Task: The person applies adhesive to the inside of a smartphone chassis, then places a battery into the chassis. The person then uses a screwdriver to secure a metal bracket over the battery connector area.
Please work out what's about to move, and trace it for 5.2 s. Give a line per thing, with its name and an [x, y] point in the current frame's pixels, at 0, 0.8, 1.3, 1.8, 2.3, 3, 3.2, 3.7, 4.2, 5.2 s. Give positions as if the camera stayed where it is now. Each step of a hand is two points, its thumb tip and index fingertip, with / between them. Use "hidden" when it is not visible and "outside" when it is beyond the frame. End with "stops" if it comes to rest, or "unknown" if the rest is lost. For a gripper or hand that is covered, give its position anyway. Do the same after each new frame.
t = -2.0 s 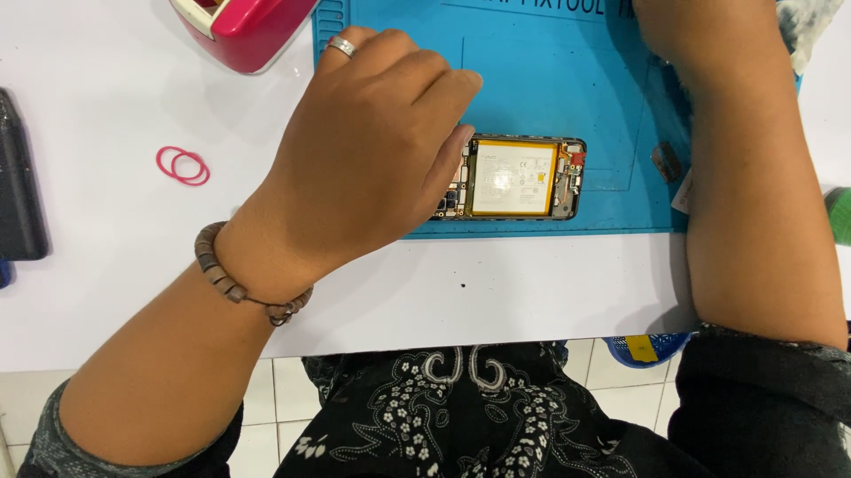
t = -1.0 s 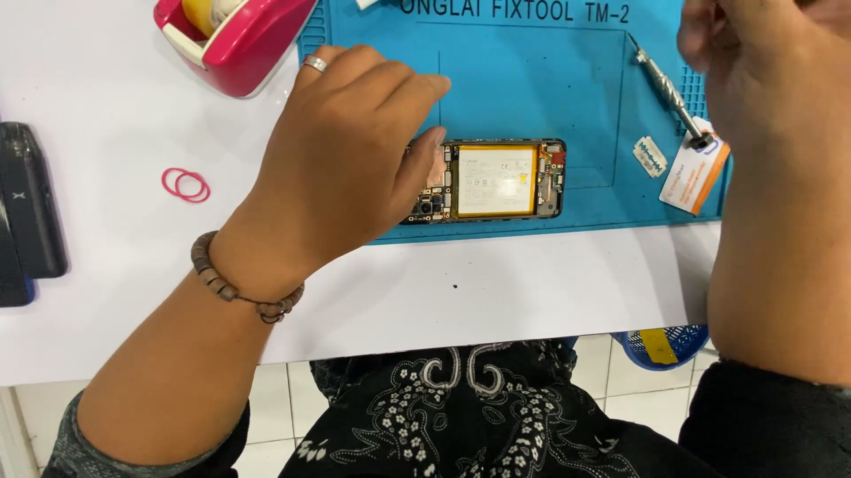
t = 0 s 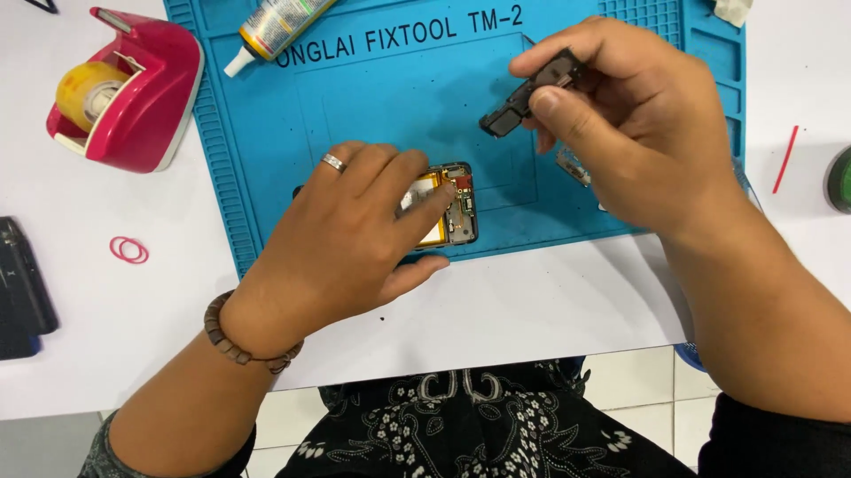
black speaker cover bracket: [532, 93] [487, 174] [466, 213] [465, 212] [460, 212] stops
left hand: [443, 262]/[447, 190] [465, 277]/[450, 174] [448, 258]/[437, 170] [448, 254]/[426, 176] [449, 249]/[421, 184] [430, 203]/[420, 213] [441, 205]/[438, 221] [443, 207]/[438, 221] [452, 212]/[443, 223] [440, 241]/[432, 193]
right hand: [536, 91]/[525, 71] [489, 166]/[494, 141] [471, 204]/[470, 183] [464, 200]/[463, 179] [460, 198]/[457, 172] [461, 195]/[464, 169] [461, 193]/[464, 171] [472, 188]/[461, 173] [470, 191]/[470, 177] [464, 227]/[452, 178]

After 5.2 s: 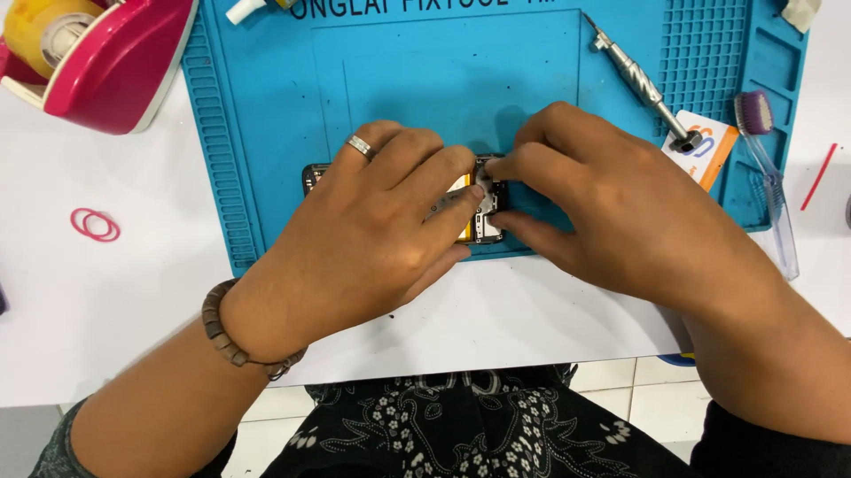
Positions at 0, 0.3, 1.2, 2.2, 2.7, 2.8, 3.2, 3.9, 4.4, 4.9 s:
silver precision screwdriver: [642, 86] [642, 86] [779, 5] outside outside outside outside [613, 111] [618, 172] [632, 183]
tiny screw: hidden hidden hidden hidden hidden hidden hidden [447, 180] [433, 182] [503, 201]
left hand: [470, 236]/[474, 184] [471, 242]/[469, 193] outside [359, 126]/[393, 103] [356, 120]/[362, 106] [355, 120]/[359, 108] [369, 134]/[375, 91] [432, 183]/[432, 189] [421, 172]/[426, 188] [468, 264]/[467, 236]
right hand: [499, 223]/[493, 167] [491, 232]/[495, 166] [741, 15]/[777, 8] outside outside outside outside [593, 107]/[701, 55] [588, 150]/[731, 144] [590, 169]/[696, 137]

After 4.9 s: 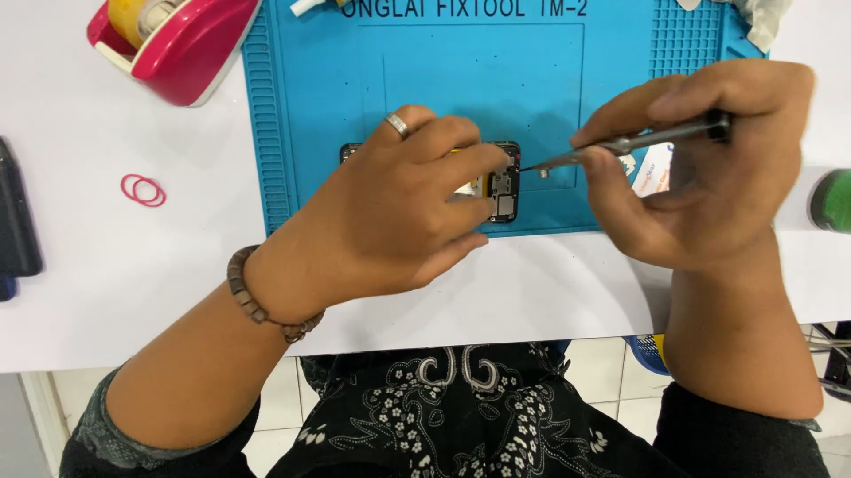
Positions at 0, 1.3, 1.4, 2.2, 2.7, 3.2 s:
silver precision screwdriver: [628, 145] [539, 184] [534, 182] [541, 183] [543, 179] [537, 172]
left hand: [480, 237]/[482, 209] [464, 265]/[492, 203] [466, 264]/[485, 208] [466, 267]/[495, 204] stops
right hand: [591, 143]/[676, 107] [489, 201]/[554, 167] [498, 204]/[549, 166] [496, 186]/[565, 171] [516, 166]/[549, 166] [514, 176]/[556, 166]

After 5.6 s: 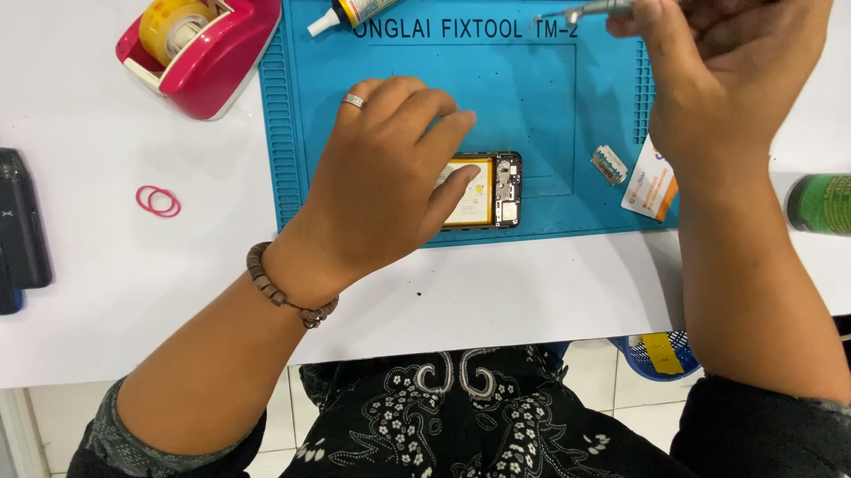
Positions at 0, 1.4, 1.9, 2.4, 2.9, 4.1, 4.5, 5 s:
silver precision screwdriver: hidden [581, 94] [583, 90] [610, 84] [637, 124] [581, 176] [560, 180] [518, 201]
tiny screw: hidden [429, 114] [446, 116] [469, 119] [493, 131] [508, 194] [500, 196] hidden
left hand: [473, 167]/[468, 125] [424, 102]/[418, 109] [404, 96]/[408, 137] [454, 116]/[450, 122] [480, 124]/[458, 82] [475, 170]/[487, 114] [474, 216]/[478, 154] [472, 225]/[470, 165]

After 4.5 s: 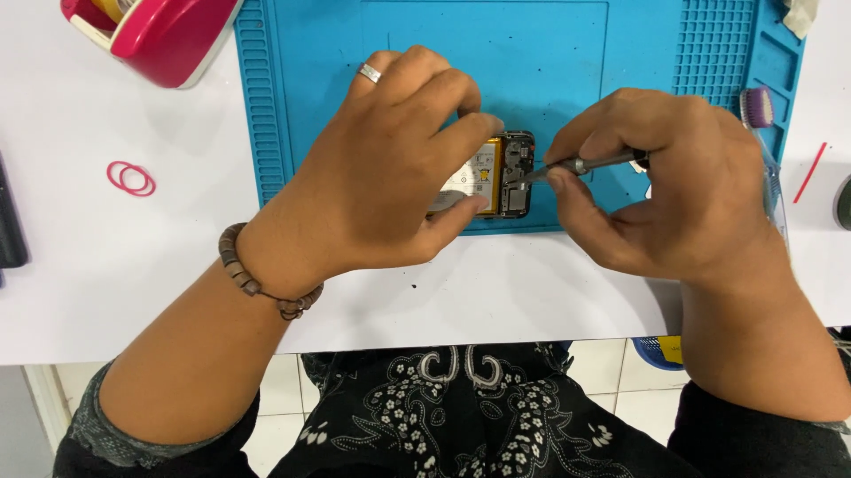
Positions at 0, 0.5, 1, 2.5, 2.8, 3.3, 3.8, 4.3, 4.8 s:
silver precision screwdriver: [582, 166] [532, 191] [542, 192] [539, 185] [548, 187] [543, 188] [556, 185] [650, 148] [704, 146]
left hand: [480, 204]/[486, 133] [479, 213]/[477, 146] [479, 216]/[475, 149] [429, 61]/[412, 93] [384, 62]/[406, 92] [426, 67]/[425, 91] [457, 110]/[469, 99] [506, 156]/[511, 102] [508, 172]/[511, 121]
right hand: [554, 160]/[600, 142] [521, 203]/[555, 189] [507, 196]/[580, 196] [515, 184]/[565, 185] [514, 183]/[562, 181] [525, 184]/[557, 173] [507, 189]/[560, 171] [590, 152]/[670, 152] [691, 129]/[828, 125]

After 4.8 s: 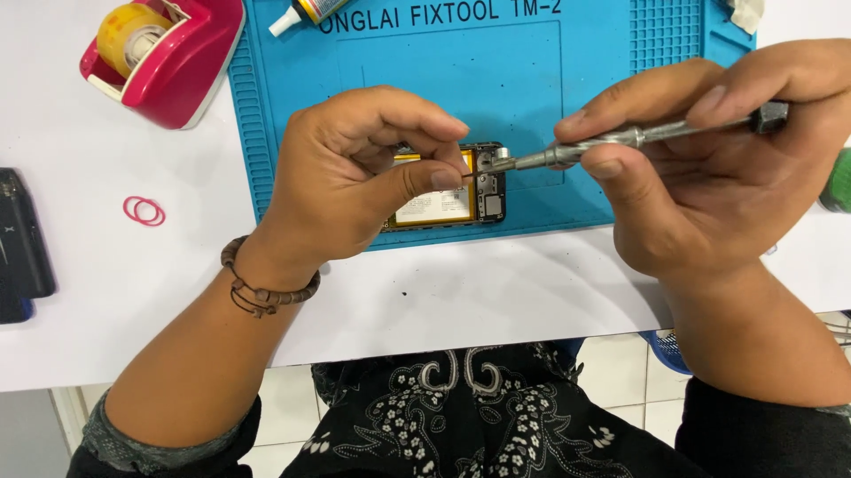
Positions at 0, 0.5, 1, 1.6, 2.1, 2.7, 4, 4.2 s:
silver precision screwdriver: [618, 141] [592, 167] [565, 189] [514, 207] [491, 222] [490, 222] [494, 224] [500, 221]
tiny screw: [464, 175] [462, 161] [485, 211] hidden hidden hidden hidden hidden
left hand: [458, 178]/[457, 133] [455, 155]/[445, 124] [452, 179]/[447, 126] [436, 170]/[430, 147] [429, 170]/[427, 144] [474, 235]/[481, 221] [455, 211]/[449, 202] [427, 173]/[435, 159]
right hand: [606, 127]/[715, 114] [564, 174]/[673, 179] [537, 195]/[609, 186] [498, 204]/[535, 200] [477, 228]/[511, 226] [464, 241]/[512, 221] [480, 231]/[515, 216] [474, 223]/[528, 218]

